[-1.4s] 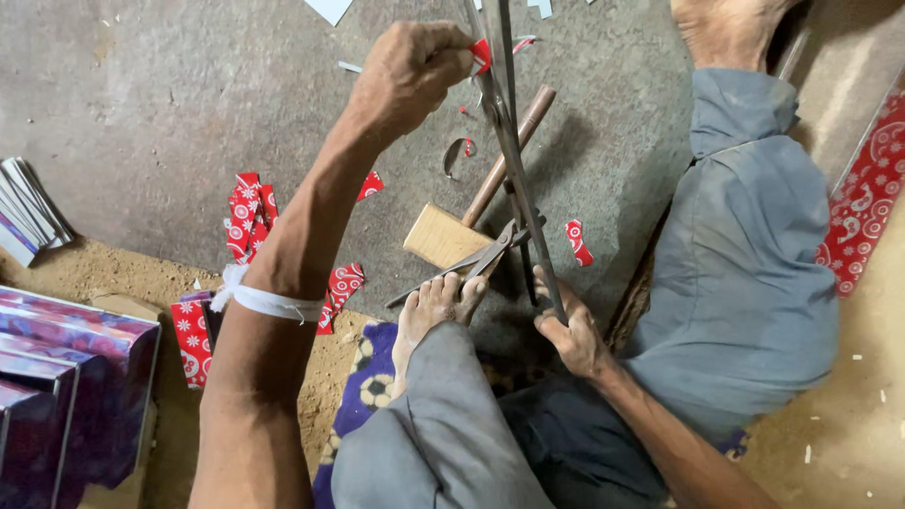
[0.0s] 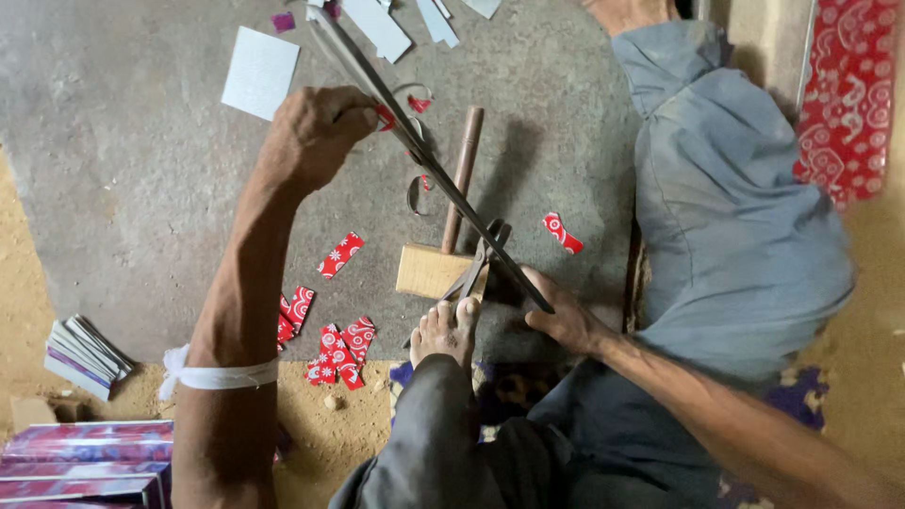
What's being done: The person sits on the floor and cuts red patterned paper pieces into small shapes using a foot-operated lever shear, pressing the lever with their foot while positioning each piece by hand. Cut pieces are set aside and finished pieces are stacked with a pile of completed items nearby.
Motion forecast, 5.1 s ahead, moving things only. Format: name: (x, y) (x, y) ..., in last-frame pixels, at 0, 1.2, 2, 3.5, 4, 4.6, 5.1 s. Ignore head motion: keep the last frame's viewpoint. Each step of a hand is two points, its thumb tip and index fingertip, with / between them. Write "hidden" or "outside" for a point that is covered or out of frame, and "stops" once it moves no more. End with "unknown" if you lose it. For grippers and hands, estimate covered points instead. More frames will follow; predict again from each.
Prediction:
large metal lever shears: (421, 153) (393, 172) (419, 176) stops
red patterned bow-shaped cutout: (383, 116) (380, 144) (472, 294) (535, 287) (554, 244) (550, 237) (535, 262)
left hand: (366, 119)/(371, 115) (367, 138)/(368, 146) (452, 293)/(460, 286) (488, 303)/(493, 302) (475, 317)/(473, 306) (431, 221)/(425, 202) (384, 297)/(375, 278)
right hand: (529, 322)/(514, 274) (512, 315)/(504, 269) (467, 316)/(466, 312) (545, 299)/(546, 288) (559, 253)/(570, 249) (555, 254)/(560, 238) (538, 279)/(539, 259)

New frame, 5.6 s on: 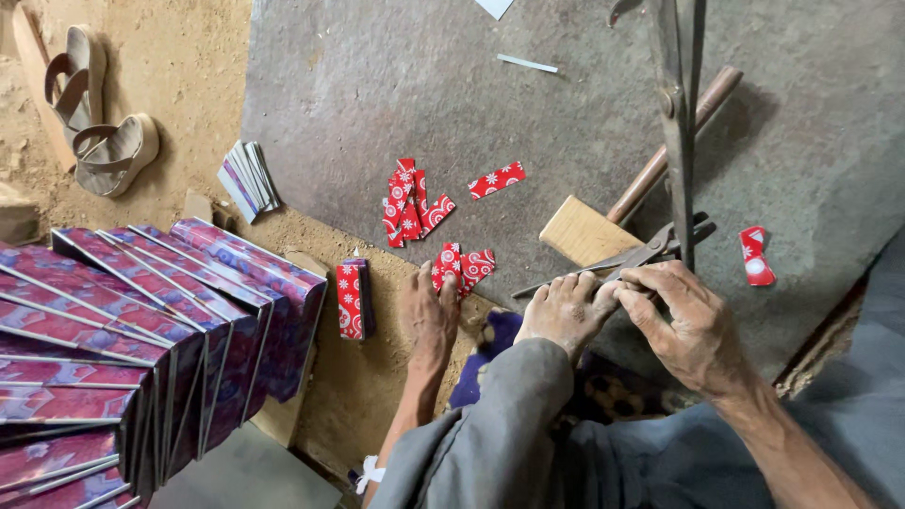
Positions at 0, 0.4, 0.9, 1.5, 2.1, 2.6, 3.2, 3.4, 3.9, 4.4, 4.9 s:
small stack of red patterned strips: (447, 266) (444, 263) (577, 273) (619, 265) (586, 294) (588, 278) (573, 302) (581, 309) (584, 286) (580, 305) (600, 302)
red patterned strip: (496, 180) (496, 180) (496, 180) (490, 163) (581, 289) hidden hidden hidden hidden hidden hidden
left hand: (451, 278)/(431, 262) (445, 276)/(439, 276) (552, 267)/(555, 250) (479, 180)/(474, 183) (556, 275)/(560, 269) (403, 211)/(391, 209) (559, 277)/(557, 286) (554, 273)/(566, 283) (440, 220)/(432, 217) (555, 236)/(560, 230) (585, 302)/(594, 287)
right hand: (625, 297)/(631, 272) (618, 297)/(621, 274) (601, 280)/(599, 263) (644, 275)/(635, 257) (618, 293)/(616, 282) (624, 283)/(617, 268) (613, 304)/(614, 259) (608, 302)/(600, 302) (617, 289)/(609, 287) (619, 303)/(610, 297) (630, 323)/(652, 250)

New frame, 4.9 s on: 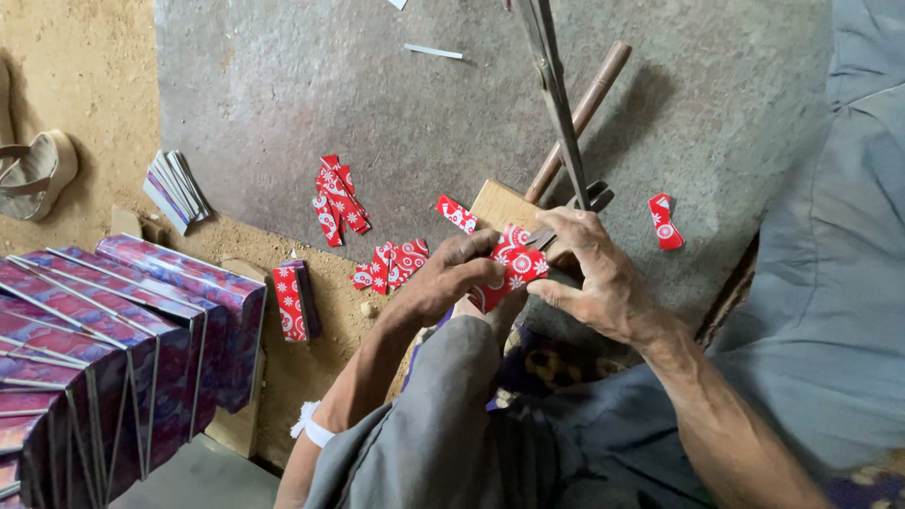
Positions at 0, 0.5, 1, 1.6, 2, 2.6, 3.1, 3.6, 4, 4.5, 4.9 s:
large metal lever shears: (552, 79) (552, 79) (552, 79) (552, 79) (552, 79) (552, 79) (552, 79) (552, 79) (552, 79) (552, 79) (574, 72)
small stack of red patterned strips: (509, 271) (515, 262) (516, 245) (524, 244) (532, 230) (538, 227) (637, 190) (663, 102) (639, 194) (594, 195) (483, 41)
left hand: (496, 273)/(508, 259) (495, 239)/(509, 235) (504, 239)/(495, 196) (521, 243)/(511, 218) (519, 233)/(522, 227) (526, 231)/(530, 210) (596, 233)/(591, 190) (596, 260)/(600, 238) (600, 199)/(609, 191) (573, 189)/(581, 198) (473, 40)/(504, 36)
right hand: (537, 288)/(546, 217) (531, 292)/(541, 257) (525, 320)/(531, 260) (534, 289)/(532, 262) (534, 275)/(543, 247) (556, 281)/(549, 258) (649, 201)/(653, 192) (667, 123)/(670, 117) (652, 194)/(643, 181) (633, 225)/(626, 218) (609, 250)/(630, 214)

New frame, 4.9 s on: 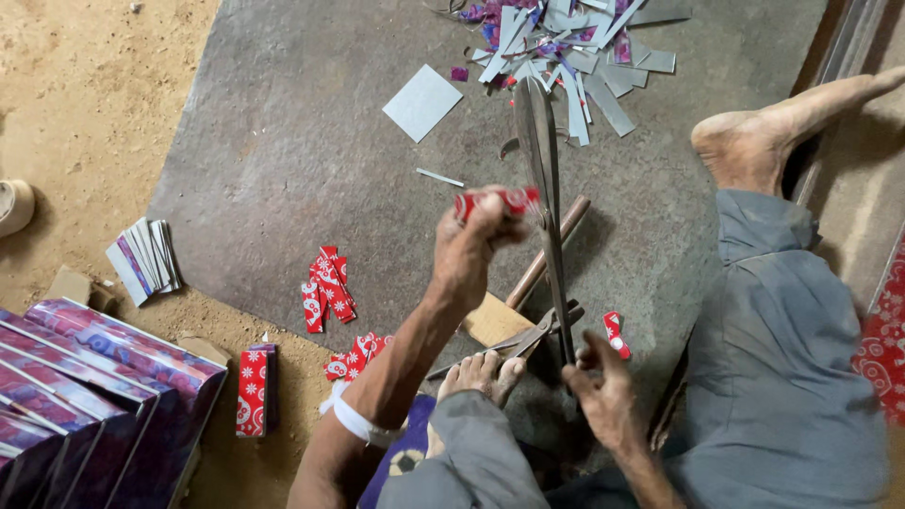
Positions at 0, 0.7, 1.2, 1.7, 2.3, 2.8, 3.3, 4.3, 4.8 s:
small stack of red patterned strips: (496, 204) (502, 173) (504, 177) (504, 179) (504, 178) (506, 176) (506, 173) (506, 183) (504, 170)
left hand: (491, 203)/(510, 202) (497, 174)/(510, 169) (500, 176)/(511, 172) (500, 177)/(510, 175) (500, 178)/(511, 173) (505, 174)/(513, 172) (505, 171)/(513, 167) (504, 180)/(515, 182) (500, 163)/(511, 162)
right hand: (571, 369)/(586, 339) (575, 404)/(569, 365) (574, 403)/(568, 363) (583, 422)/(573, 381) (573, 408)/(577, 361) (572, 408)/(573, 360) (565, 394)/(564, 366) (575, 408)/(575, 361) (572, 402)/(569, 364)

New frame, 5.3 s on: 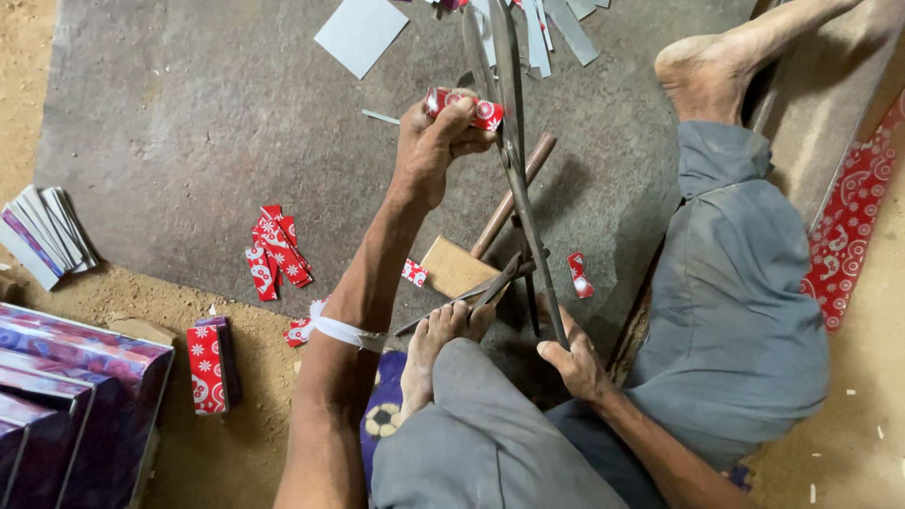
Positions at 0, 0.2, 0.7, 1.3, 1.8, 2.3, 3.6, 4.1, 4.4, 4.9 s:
small stack of red patterned strips: (465, 109) (464, 99) (471, 77) (475, 79) (485, 79) (488, 80) (491, 92) (499, 98) (502, 95) (510, 105)
left hand: (460, 103)/(472, 103) (464, 92)/(476, 97) (481, 73)/(477, 66) (469, 90)/(471, 98) (477, 87)/(477, 96) (479, 79)/(474, 91) (473, 58)/(479, 70) (485, 82)/(490, 83) (489, 76)/(490, 75) (492, 93)/(498, 93)
right hand: (545, 345)/(547, 296) (543, 344)/(546, 300) (541, 341)/(542, 298) (546, 346)/(546, 305) (548, 354)/(541, 309) (542, 345)/(532, 314) (543, 342)/(536, 306) (548, 344)/(546, 298) (553, 344)/(551, 301) (563, 346)/(554, 310)

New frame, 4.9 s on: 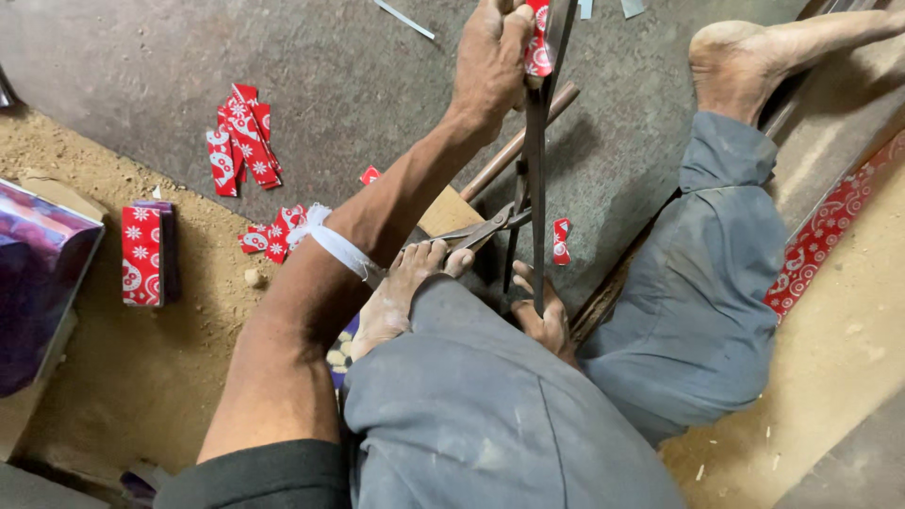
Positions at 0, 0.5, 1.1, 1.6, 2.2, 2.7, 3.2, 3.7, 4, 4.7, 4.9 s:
small stack of red patterned strips: (537, 34) (533, 32) (535, 39) (535, 41) (535, 38) (539, 53) (544, 57) (543, 57) (544, 57) (529, 55) (530, 59)
left hand: (522, 14)/(528, 17) outside (526, 14)/outside (528, 9)/(530, 24) (523, 41)/(523, 53) (523, 44)/(532, 64) (528, 42)/(538, 71) (528, 42)/(534, 74) (529, 41)/(537, 74) (520, 25)/(524, 46) (519, 38)/(523, 58)
right hand: (522, 303)/(521, 267) (526, 315)/(522, 285) (526, 316)/(518, 286) (525, 319)/(519, 284) (528, 317)/(520, 286) (526, 311)/(519, 293) (516, 305)/(508, 291) (518, 297)/(505, 275) (515, 287)/(505, 277) (514, 308)/(512, 272) (511, 312)/(521, 261)

